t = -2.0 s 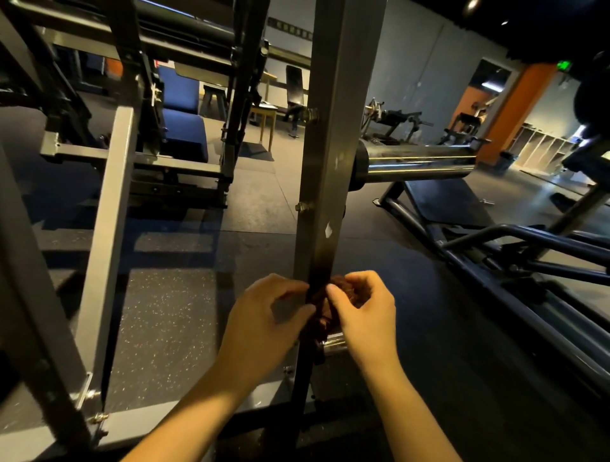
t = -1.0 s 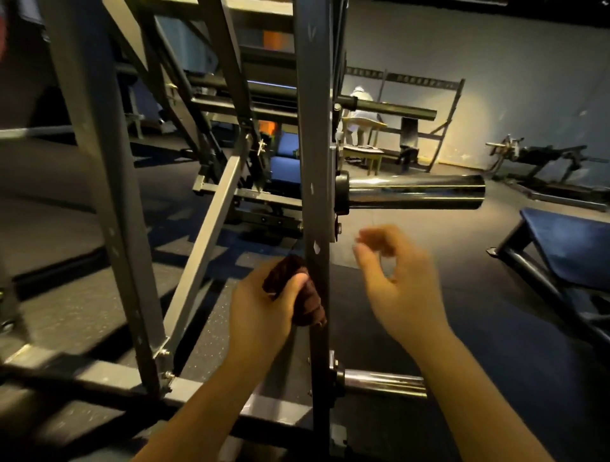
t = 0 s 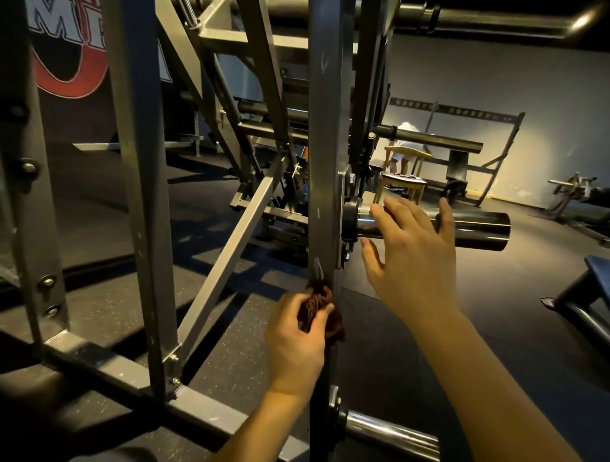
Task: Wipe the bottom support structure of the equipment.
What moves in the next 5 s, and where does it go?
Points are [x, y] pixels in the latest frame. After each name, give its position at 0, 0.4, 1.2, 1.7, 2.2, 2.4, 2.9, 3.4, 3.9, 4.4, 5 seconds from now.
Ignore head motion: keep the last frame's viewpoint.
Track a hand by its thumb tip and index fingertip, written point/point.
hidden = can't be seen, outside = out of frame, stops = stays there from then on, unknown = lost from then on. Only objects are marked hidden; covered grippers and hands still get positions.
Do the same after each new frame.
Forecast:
dark red cleaning cloth: [320, 312] [317, 306] [310, 260] [312, 265] [311, 224] [307, 242] [305, 176] [306, 115] [311, 124] outside outside
left hand: [330, 308]/[323, 296] [325, 304]/[319, 286] [324, 261]/[315, 238] [320, 274]/[317, 246] [320, 225]/[317, 203] [320, 248]/[316, 224] [321, 180]/[318, 153] [320, 113]/[317, 84] [321, 111]/[324, 84] outside outside
right hand: [366, 239]/[377, 207] [359, 232]/[377, 190] [352, 193]/[349, 175] [357, 190]/[338, 172] [357, 193]/[335, 172] [352, 189]/[334, 163] [361, 149]/[360, 116] [359, 134]/[346, 106] [352, 130]/[346, 107] [358, 71]/[349, 38] outside

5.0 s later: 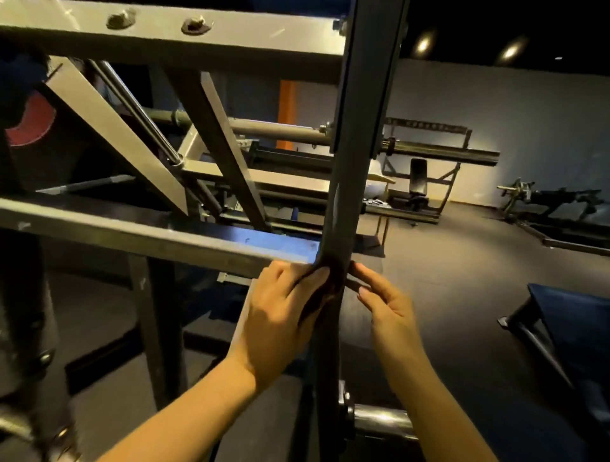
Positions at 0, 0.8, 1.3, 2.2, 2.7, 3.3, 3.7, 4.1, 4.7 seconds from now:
dark red cleaning cloth: [319, 295] [324, 237] [323, 248] [304, 194] [323, 235] [325, 200] [323, 168] [333, 187] [378, 3]
left hand: [322, 293]/[320, 266] [337, 234]/[326, 212] [333, 240]/[321, 244] [325, 187]/[315, 173] [337, 244]/[349, 208] [275, 115]/[301, 117] [290, 90]/[309, 75] [320, 91]/[334, 73] [331, 24]/[351, 8]
right hand: [365, 288]/[354, 264] [367, 241]/[351, 219] [366, 237]/[350, 210] [383, 242]/[369, 224] [350, 218]/[357, 218] [349, 184]/[355, 185] [341, 155]/[352, 134] [340, 172]/[346, 169] outside

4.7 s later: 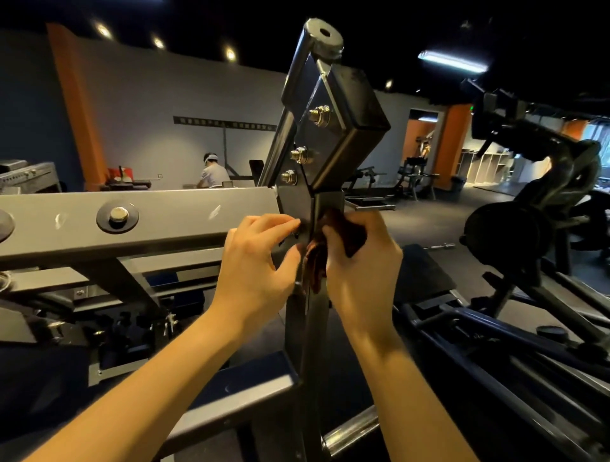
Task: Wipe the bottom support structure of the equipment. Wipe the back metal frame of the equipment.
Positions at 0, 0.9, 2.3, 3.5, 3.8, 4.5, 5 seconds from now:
dark red cleaning cloth: [334, 243] [328, 282] [281, 208] [291, 246] [292, 164] [314, 176] [211, 240]
left hand: [297, 245]/[299, 221] [284, 248]/[294, 218] [267, 201]/[270, 185] [295, 260]/[297, 230] [301, 167]/[297, 144] [309, 192]/[317, 171] [225, 264]/[229, 214]
right hand: [329, 225]/[338, 220] [320, 268]/[325, 262] [325, 231]/[319, 216] [323, 251]/[318, 226] [345, 244]/[328, 219] [344, 238]/[325, 219] [224, 233]/[229, 212]

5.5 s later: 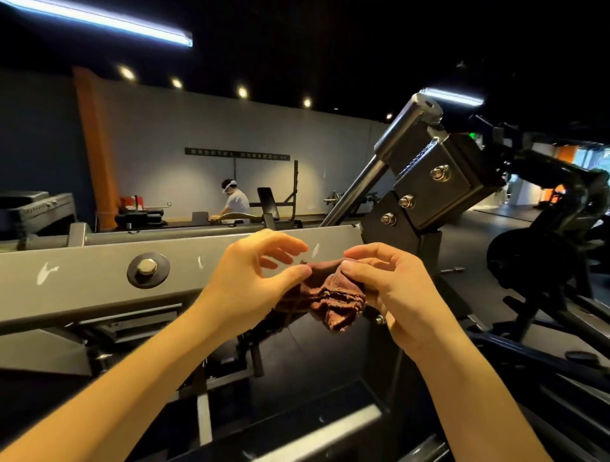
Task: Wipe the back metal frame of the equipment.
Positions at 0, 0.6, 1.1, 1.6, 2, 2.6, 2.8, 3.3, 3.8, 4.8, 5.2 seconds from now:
dark red cleaning cloth: [326, 295] [334, 337] [347, 378] [329, 366] [337, 332] [331, 320] [349, 270] [291, 255] [309, 252] [266, 265] [269, 253]
left hand: [317, 266]/[311, 244] [333, 304]/[336, 307] [330, 350]/[330, 352] [314, 333]/[321, 331] [311, 302]/[303, 296] [332, 323]/[314, 292] [304, 294]/[290, 261] [256, 284]/[235, 231] [251, 287]/[226, 245] [250, 282]/[231, 233] [229, 289]/[195, 222]
right hand: [344, 264]/[343, 255] [359, 327]/[348, 306] [361, 341]/[340, 336] [360, 336]/[336, 328] [355, 315]/[346, 304] [344, 302]/[332, 288] [353, 242]/[354, 231] [295, 241]/[297, 238] [311, 246]/[316, 242] [267, 261]/[269, 255] [271, 239]/[272, 234]

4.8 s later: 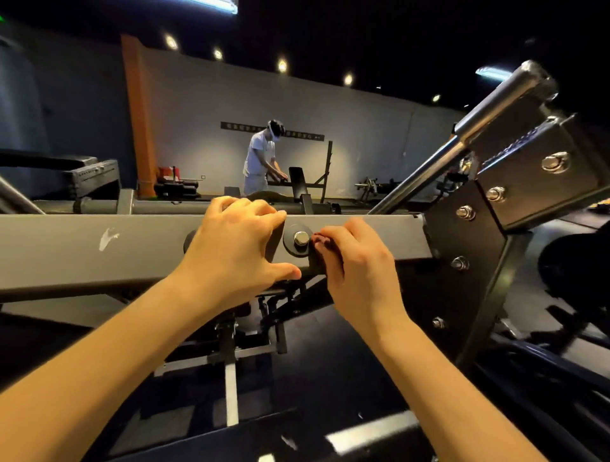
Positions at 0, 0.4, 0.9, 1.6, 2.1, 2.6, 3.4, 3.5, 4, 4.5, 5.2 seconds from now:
dark red cleaning cloth: [321, 251] [324, 239] [280, 215] [280, 233] [242, 271] [262, 245] [106, 251] [125, 245] [139, 207] [69, 267] [142, 215]
left hand: [305, 269]/[286, 214] [286, 275]/[251, 199] [220, 279]/[190, 202] [214, 277]/[187, 208] [212, 276]/[185, 207] [154, 286]/[122, 195] [108, 274]/[63, 186] [98, 290]/[51, 198] outside outside outside
right hand: [323, 248]/[324, 241] [329, 224]/[329, 218] [277, 202]/[281, 199] [279, 201]/[286, 201] [231, 263]/[238, 258] [256, 217]/[261, 214] [95, 256]/[105, 244] [118, 238]/[126, 226] [133, 202]/[143, 196] [64, 277]/[74, 262] [142, 215]/[157, 211]

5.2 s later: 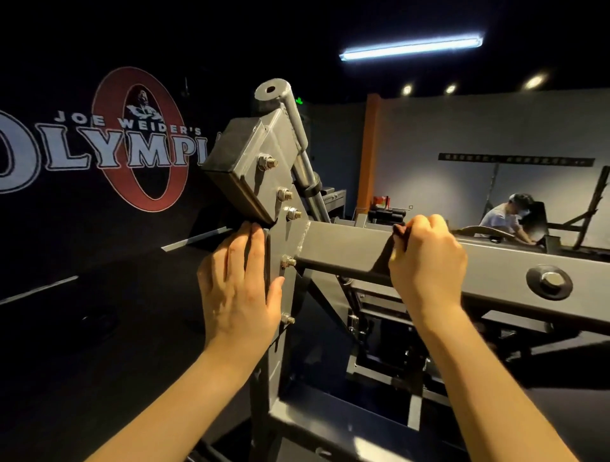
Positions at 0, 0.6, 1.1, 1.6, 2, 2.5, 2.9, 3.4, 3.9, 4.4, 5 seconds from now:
dark red cleaning cloth: [399, 233] [309, 244] [312, 196] [304, 134] [292, 169] [312, 241] [297, 336] [301, 371] [277, 388] [275, 400] [294, 396]
left hand: [274, 279]/[251, 234] [277, 298]/[258, 234] [259, 249]/[234, 217] [246, 189]/[207, 158] [243, 187]/[207, 153] [245, 244]/[218, 206] [252, 289]/[236, 254] [260, 314]/[236, 282] [271, 323]/[245, 315] [270, 323]/[243, 311] [264, 340]/[245, 323]
right hand: [400, 233]/[409, 232] [312, 215]/[319, 215] [310, 171]/[320, 165] [298, 126]/[305, 117] [285, 168]/[297, 155] [305, 232]/[311, 220] [289, 328]/[290, 312] [300, 356]/[305, 343] [286, 360]/[288, 354] [283, 371]/[286, 367] [293, 365]/[294, 357]

